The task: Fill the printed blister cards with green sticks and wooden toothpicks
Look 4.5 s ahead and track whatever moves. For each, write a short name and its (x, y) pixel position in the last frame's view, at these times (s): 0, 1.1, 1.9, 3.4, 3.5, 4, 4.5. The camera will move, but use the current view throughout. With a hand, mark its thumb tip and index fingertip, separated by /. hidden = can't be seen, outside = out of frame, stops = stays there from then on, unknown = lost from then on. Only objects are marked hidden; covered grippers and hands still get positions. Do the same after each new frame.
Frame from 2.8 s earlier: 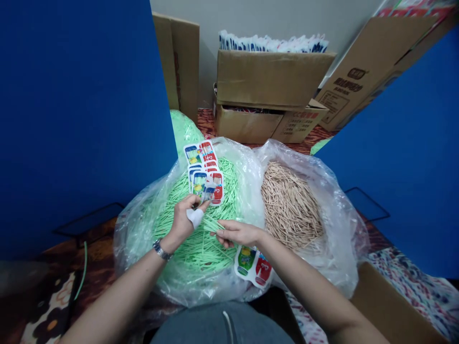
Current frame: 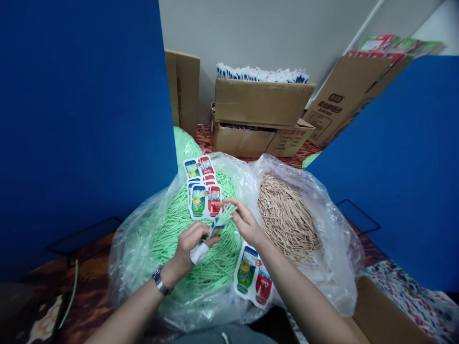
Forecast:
printed soda-can blister card: (217, 229) (210, 201) stops
printed soda-can blister card: (255, 276) (255, 276) (261, 267) (256, 246) (255, 247) (249, 239) (244, 240)
left hand: (215, 239)/(212, 239) (209, 201)/(203, 203) (209, 211)/(201, 196) (253, 258)/(249, 253) (252, 255)/(248, 255) (248, 251)/(241, 249) (248, 254)/(243, 248)
right hand: (235, 208)/(228, 201) (252, 230)/(249, 221) (273, 247)/(272, 251) (262, 235)/(259, 241) (260, 235)/(258, 240) (266, 235)/(257, 225) (308, 231)/(302, 228)

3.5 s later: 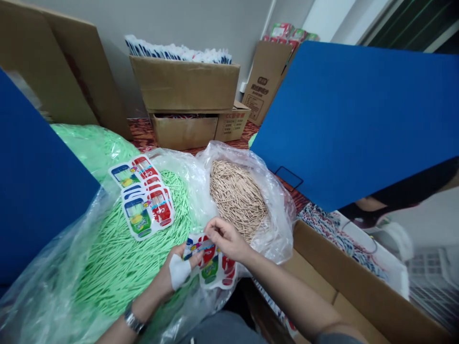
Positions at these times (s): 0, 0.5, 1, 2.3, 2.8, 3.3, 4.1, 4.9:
printed soda-can blister card: (200, 248) (193, 242) (193, 244) (192, 248) (191, 251) (192, 242) (200, 238) (190, 235)
bunch of wooden toothpicks: hidden hidden hidden hidden (238, 209) (244, 218) (232, 200) hidden
left hand: (205, 253)/(204, 252) (201, 251)/(197, 250) (202, 253)/(199, 248) (203, 256)/(200, 252) (204, 259)/(201, 254) (203, 243)/(204, 238) (210, 241)/(208, 231) (196, 242)/(188, 246)
right hand: (207, 232)/(208, 236) (214, 228)/(206, 220) (257, 204)/(253, 203) (239, 207)/(241, 207) (241, 208)/(238, 210) (241, 219)/(242, 224) (234, 196)/(229, 200) (208, 220)/(204, 201)

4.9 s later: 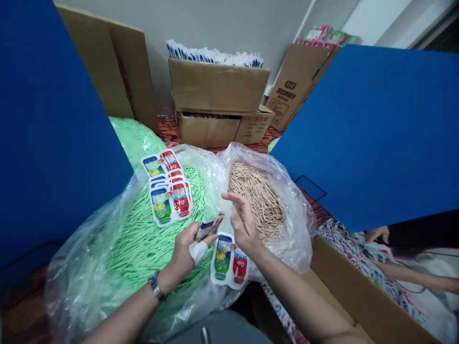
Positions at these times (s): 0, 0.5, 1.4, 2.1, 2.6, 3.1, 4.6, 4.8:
printed soda-can blister card: (209, 227) (187, 223) (155, 218) (151, 220) (150, 220) (151, 220) (159, 221) (161, 219)
bunch of green sticks: hidden hidden hidden hidden hidden (191, 223) (185, 266) (187, 264)
left hand: (214, 236)/(206, 238) (194, 230)/(192, 225) (166, 228)/(148, 239) (165, 229)/(148, 241) (163, 228)/(147, 239) (161, 227)/(147, 238) (166, 235)/(155, 244) (167, 236)/(157, 243)
right hand: (230, 215)/(227, 197) (191, 220)/(204, 220) (185, 259)/(184, 259) (184, 277)/(186, 272) (184, 266)/(185, 265) (189, 226)/(187, 230) (186, 266)/(190, 262) (190, 261)/(188, 261)

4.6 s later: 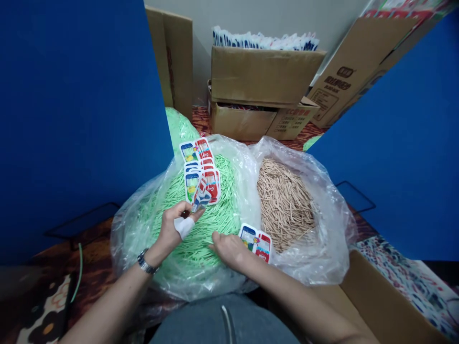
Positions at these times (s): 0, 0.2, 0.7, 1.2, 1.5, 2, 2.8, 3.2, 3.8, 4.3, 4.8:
printed soda-can blister card: (202, 198) (203, 196) (210, 205) (215, 208) (211, 208) (215, 203) (201, 190) stops
printed soda-can blister card: (255, 247) (255, 247) (255, 247) (255, 247) (255, 247) (255, 247) (255, 247) (257, 248) (257, 235) (264, 242) (260, 227)
bunch of green sticks: (211, 245) (213, 243) (253, 192) (239, 193) (223, 205) hidden hidden hidden hidden hidden hidden
left hand: (201, 213)/(191, 218) (202, 213)/(193, 218) (207, 219)/(199, 225) (214, 224)/(206, 227) (212, 222)/(205, 225) (202, 212)/(208, 214) (207, 220)/(210, 207) (208, 218)/(209, 207) (226, 225)/(224, 212) (252, 257)/(253, 233) (250, 243)/(237, 249)
right hand: (212, 244)/(215, 242) (216, 241)/(213, 241) (248, 191)/(241, 190) (233, 192)/(227, 195) (225, 207)/(217, 198) (226, 196)/(229, 195) (217, 187)/(220, 176) (263, 250)/(266, 236) (265, 228)/(263, 229) (257, 238)/(249, 239) (253, 230)/(248, 232)

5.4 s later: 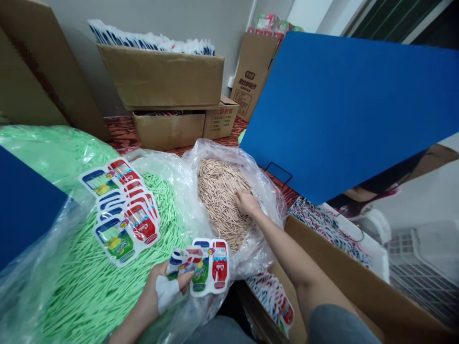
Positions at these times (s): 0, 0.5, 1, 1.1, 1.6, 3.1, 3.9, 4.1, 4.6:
printed soda-can blister card: (185, 262) (183, 259) (181, 261) (182, 260) (187, 249) (140, 256) (102, 273) (101, 256) (87, 260)
left hand: (193, 273)/(191, 269) (192, 270)/(190, 271) (191, 270)/(189, 272) (191, 269)/(189, 273) (198, 256)/(201, 250) (153, 251)/(147, 257) (134, 260)/(121, 275) (119, 261)/(103, 275) (117, 261)/(88, 283)
right hand: (236, 198)/(236, 196) (232, 197)/(234, 194) (234, 194)/(235, 193) (234, 196)/(233, 193) (231, 210)/(229, 212) (143, 245)/(162, 237) (127, 253)/(136, 249) (137, 263)/(131, 248) (154, 285)/(160, 282)

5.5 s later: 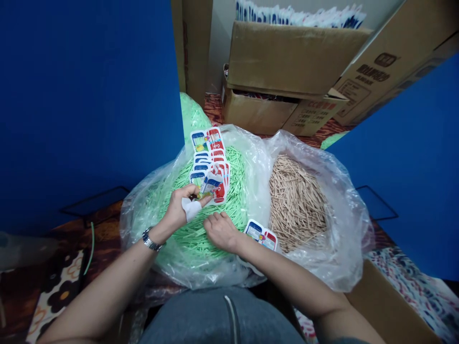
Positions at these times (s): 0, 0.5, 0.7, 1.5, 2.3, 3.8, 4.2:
printed soda-can blister card: (211, 183) (213, 188) (215, 186) (204, 179) (216, 190) (219, 200) (220, 199)
bunch of green sticks: hidden (212, 214) (216, 213) (212, 221) (220, 219) (271, 182) (264, 180)
left hand: (210, 198)/(193, 202) (214, 198)/(202, 204) (214, 198)/(202, 203) (208, 189)/(197, 198) (217, 196)/(208, 204) (221, 215)/(213, 217) (221, 216)/(216, 218)
right hand: (211, 228)/(209, 227) (211, 220)/(216, 226) (215, 220)/(217, 225) (207, 229)/(211, 232) (213, 226)/(212, 226) (268, 179)/(256, 183) (257, 181)/(244, 193)

